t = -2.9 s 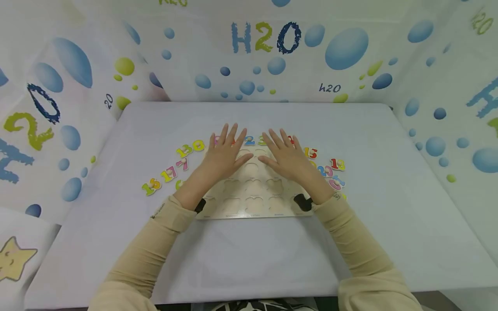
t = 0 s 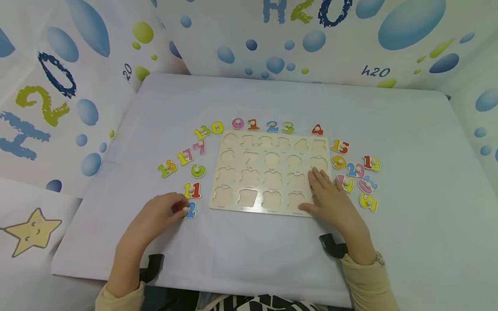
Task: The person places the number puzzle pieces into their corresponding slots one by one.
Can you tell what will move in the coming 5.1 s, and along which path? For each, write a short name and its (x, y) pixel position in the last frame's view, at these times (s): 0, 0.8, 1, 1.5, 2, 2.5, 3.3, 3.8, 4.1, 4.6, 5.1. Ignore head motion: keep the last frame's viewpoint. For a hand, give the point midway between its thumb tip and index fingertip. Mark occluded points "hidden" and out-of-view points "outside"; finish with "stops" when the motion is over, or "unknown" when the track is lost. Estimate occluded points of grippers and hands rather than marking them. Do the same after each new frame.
green and blue number 12 piece: (189, 210) (245, 177) (250, 176) stops
yellow and red number 11 piece: (192, 190) (192, 190) (192, 190) (192, 190) (192, 190) (192, 190) (212, 179) (229, 176) stops
left hand: (183, 210) (238, 177) (243, 175) (245, 178) (238, 175) (188, 187) (203, 180) (220, 175) (220, 176) (222, 178) (185, 163)

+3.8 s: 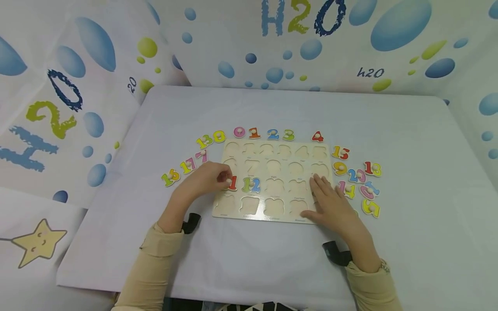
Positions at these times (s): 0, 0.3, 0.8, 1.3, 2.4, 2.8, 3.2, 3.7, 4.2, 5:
green and orange number 16 piece: (170, 177) (170, 177) (170, 177) hidden (213, 186) (228, 205) stops
yellow and pink number 17 piece: (188, 166) (188, 166) (188, 166) (188, 166) (188, 166) (188, 166) (188, 166) (187, 165) (187, 164) (200, 159)
left hand: (222, 183) (222, 183) (223, 185) (187, 171) (204, 189) (220, 205) (220, 206) (196, 174) (185, 168) (196, 162)

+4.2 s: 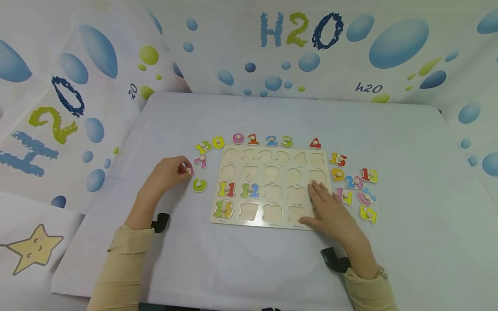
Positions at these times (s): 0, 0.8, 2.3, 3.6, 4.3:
yellow and pink number 17 piece: (186, 169) (199, 164) (245, 189) (250, 210) (248, 211)
left hand: (184, 173) (195, 167) (241, 190) (244, 210) (192, 182)

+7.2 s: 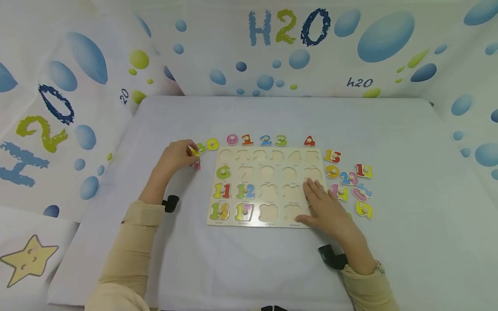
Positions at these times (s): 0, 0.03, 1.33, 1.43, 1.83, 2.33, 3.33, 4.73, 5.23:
pink number 7 piece: (196, 163) (196, 163) (245, 171) stops
yellow and green number 13 piece: (198, 149) (198, 149) (198, 149) (198, 149) (198, 149) (198, 149) (200, 148) (270, 190) (270, 191)
left hand: (192, 155) (192, 156) (240, 169) (241, 169) (243, 170) (243, 170) (192, 147) (264, 189) (265, 189)

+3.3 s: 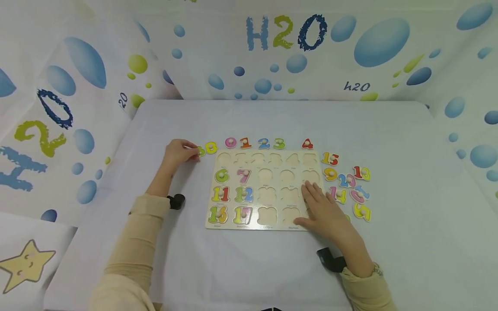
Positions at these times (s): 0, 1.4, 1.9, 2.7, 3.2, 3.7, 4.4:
yellow and green number 13 piece: (198, 151) (268, 193) stops
left hand: (190, 151) (263, 192) (263, 192) (262, 191) (260, 192) (236, 158) (206, 146)

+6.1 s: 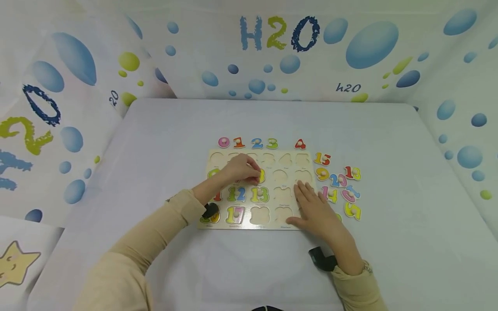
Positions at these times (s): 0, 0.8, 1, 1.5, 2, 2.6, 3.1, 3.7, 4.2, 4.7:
pink number 0 piece: (224, 142) (224, 142) (224, 142) (224, 143) (218, 147) (218, 159) stops
red number 1 piece: (239, 143) (239, 143) (239, 143) (239, 143) (239, 143) (239, 143) (239, 143) (239, 144) (240, 144) (237, 152)
left hand: (253, 174) (230, 146) (215, 137) (219, 140) (213, 143) (213, 156) (213, 156) (234, 140) (236, 140) (232, 149)

